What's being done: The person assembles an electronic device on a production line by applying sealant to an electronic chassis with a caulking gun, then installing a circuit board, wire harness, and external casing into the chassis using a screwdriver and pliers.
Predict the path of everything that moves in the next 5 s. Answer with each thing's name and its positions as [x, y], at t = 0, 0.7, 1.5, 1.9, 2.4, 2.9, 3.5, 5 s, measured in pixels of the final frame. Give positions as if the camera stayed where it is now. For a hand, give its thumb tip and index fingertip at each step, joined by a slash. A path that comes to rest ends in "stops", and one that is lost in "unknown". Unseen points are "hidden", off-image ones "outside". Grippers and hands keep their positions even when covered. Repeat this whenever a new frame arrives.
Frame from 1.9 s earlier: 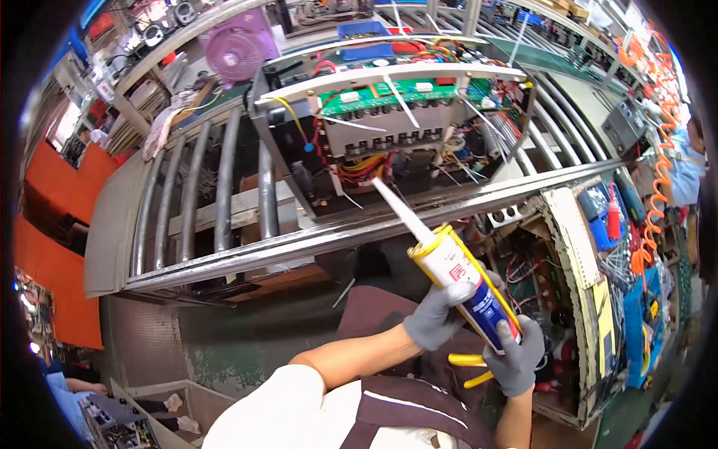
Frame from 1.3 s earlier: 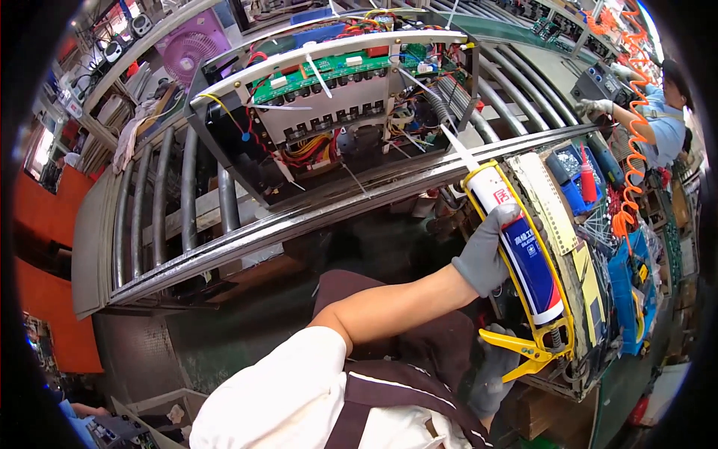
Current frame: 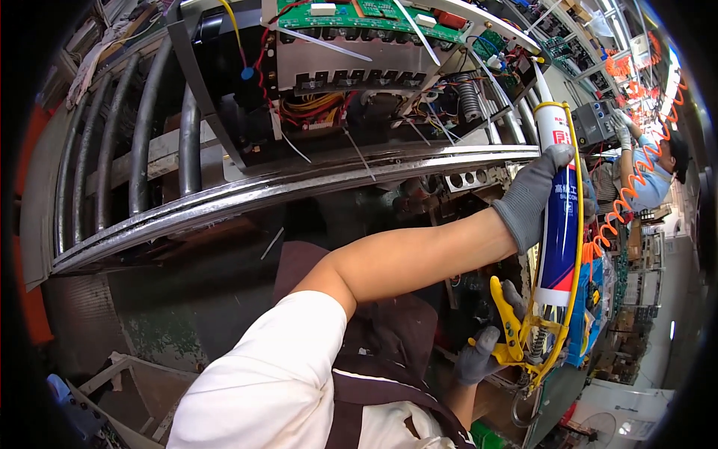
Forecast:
yellow caulking gun with sealant tube: [561, 213] [559, 166] [549, 165] [569, 185] [555, 166] [560, 191] [572, 179] [559, 158]
left hand: [564, 138]/[576, 178] [542, 83]/[566, 115] [536, 85]/[566, 123] [563, 112]/[586, 149] [555, 97]/[575, 125] [562, 126]/[580, 158] [574, 124]/[588, 158] [557, 113]/[580, 142]
right hand: [496, 328]/[519, 294] [517, 288]/[532, 257] [499, 294]/[512, 278] [505, 302]/[525, 279] [497, 257]/[521, 254] [494, 273]/[518, 269] [517, 257]/[542, 251] [521, 231]/[543, 216]

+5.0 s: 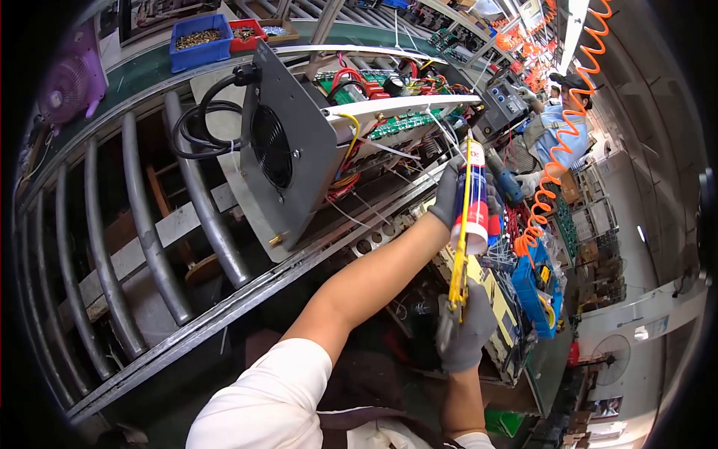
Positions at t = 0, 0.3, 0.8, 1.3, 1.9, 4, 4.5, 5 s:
yellow caulking gun with sealant tube: [471, 208] [518, 283] [520, 312] [501, 314] [570, 234] [465, 9] [493, 22] [512, 28]
left hand: [461, 151]/[491, 175] [521, 231]/[527, 238] [528, 273]/[529, 275] [522, 302]/[516, 275] [580, 179]/[568, 178] [456, 53]/[477, 46] [462, 48]/[483, 38] [475, 49]/[497, 45]
right hand: [446, 298]/[465, 279] [495, 369]/[497, 352] [522, 400]/[503, 382] [498, 371]/[474, 356] [569, 331]/[553, 315] outside unknown

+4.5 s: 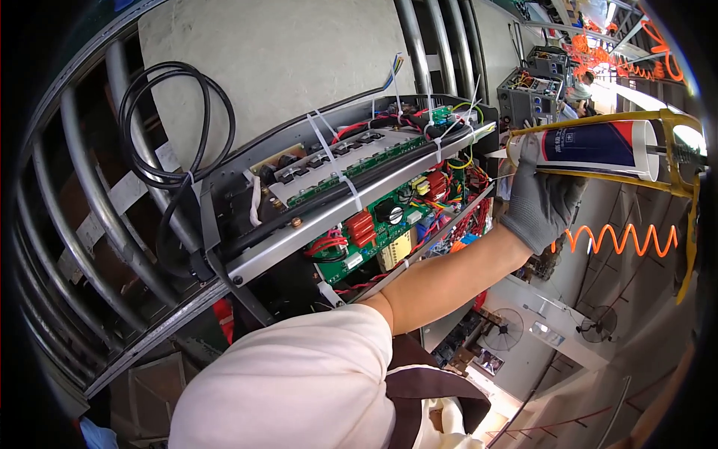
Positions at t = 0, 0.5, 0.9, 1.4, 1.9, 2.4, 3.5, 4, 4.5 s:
yellow caulking gun with sealant tube: [589, 147] [597, 174] [569, 241] [509, 304] [490, 336] [474, 346] [434, 325] [447, 331] [466, 349]
left hand: [526, 136]/[562, 139] [538, 148]/[567, 156] [547, 195]/[562, 206] [531, 302]/[527, 289] [503, 312]/[500, 308] [489, 337]/[486, 329] [312, 344]/[307, 341] [298, 320]/[289, 309] [273, 314]/[274, 308]

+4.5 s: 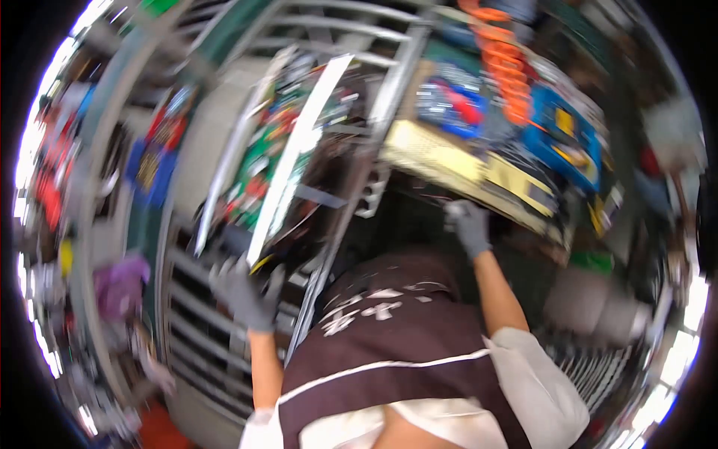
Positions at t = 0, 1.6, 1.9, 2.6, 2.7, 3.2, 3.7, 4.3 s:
yellow caulking gun with sealant tube: [607, 210] [616, 232] [547, 215] [385, 272] [389, 268] [384, 272] [378, 263] [372, 261]
left hand: [277, 267]/[248, 254] [177, 274]/[167, 261] [354, 239]/[340, 229] [338, 277]/[341, 262] [339, 269]/[343, 255] [334, 275]/[339, 266] [333, 255]/[333, 250] [325, 247]/[324, 242]
right hand: [453, 206]/[449, 209] [593, 264]/[591, 253] [547, 267]/[536, 257] [431, 279]/[412, 284] [436, 282]/[415, 282] [432, 282]/[412, 284] [426, 275]/[411, 277] [423, 277]/[407, 282]

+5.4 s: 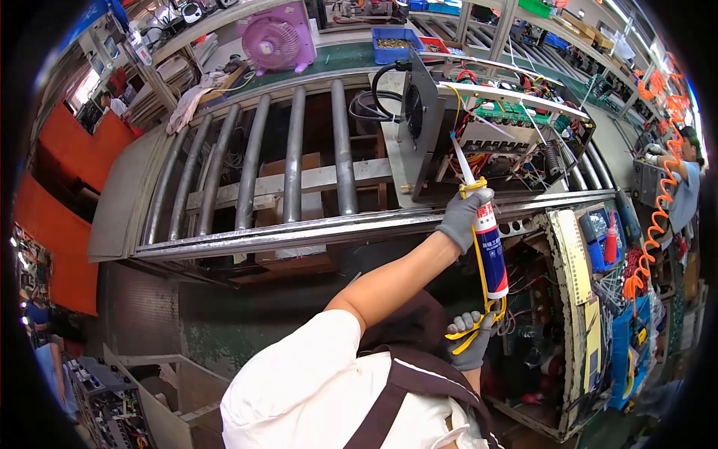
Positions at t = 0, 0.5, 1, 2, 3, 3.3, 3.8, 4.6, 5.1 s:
left hand: [488, 191]/[482, 187] [488, 189]/[485, 187] [489, 194]/[495, 201] [485, 187]/[490, 191] [485, 187]/[483, 187] [485, 186]/[485, 188] [481, 182]/[492, 192] stops
right hand: [494, 314]/[477, 321] [498, 316]/[480, 322] [507, 328]/[486, 333] [505, 323]/[485, 329] [494, 316]/[476, 322] [492, 314]/[476, 322] [498, 320]/[480, 328] stops

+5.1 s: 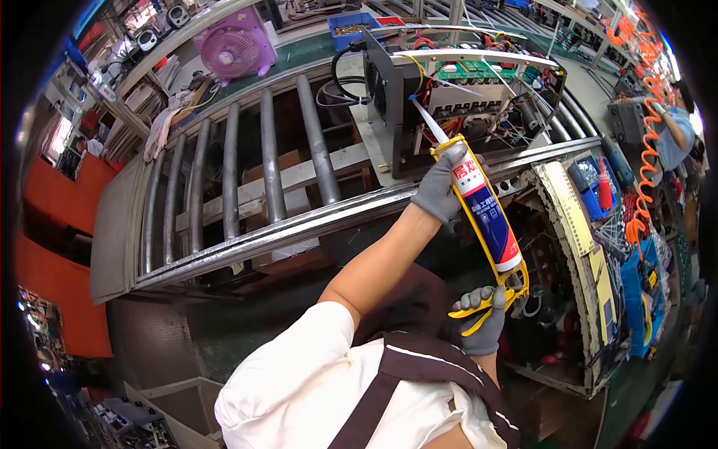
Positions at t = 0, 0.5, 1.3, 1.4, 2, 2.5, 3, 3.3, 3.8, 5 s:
yellow caulking gun with sealant tube: [487, 211] [490, 215] [493, 208] [494, 207] [472, 213] [463, 211] [467, 212] [469, 212] [471, 211] [484, 209]
left hand: [458, 143]/[471, 152] [463, 148]/[475, 157] [464, 139]/[480, 148] [464, 140]/[480, 149] [456, 151]/[458, 154] [458, 154]/[450, 150] [460, 154]/[453, 151] [459, 153]/[454, 152] [459, 151]/[456, 152] [452, 143]/[472, 154]
right hand: [504, 288]/[486, 298] [505, 295]/[489, 304] [514, 290]/[496, 300] [514, 291]/[497, 300] [487, 280]/[471, 288] [473, 275]/[461, 285] [476, 278]/[465, 290] [478, 278]/[467, 290] [480, 279]/[469, 291] [506, 290]/[486, 298]

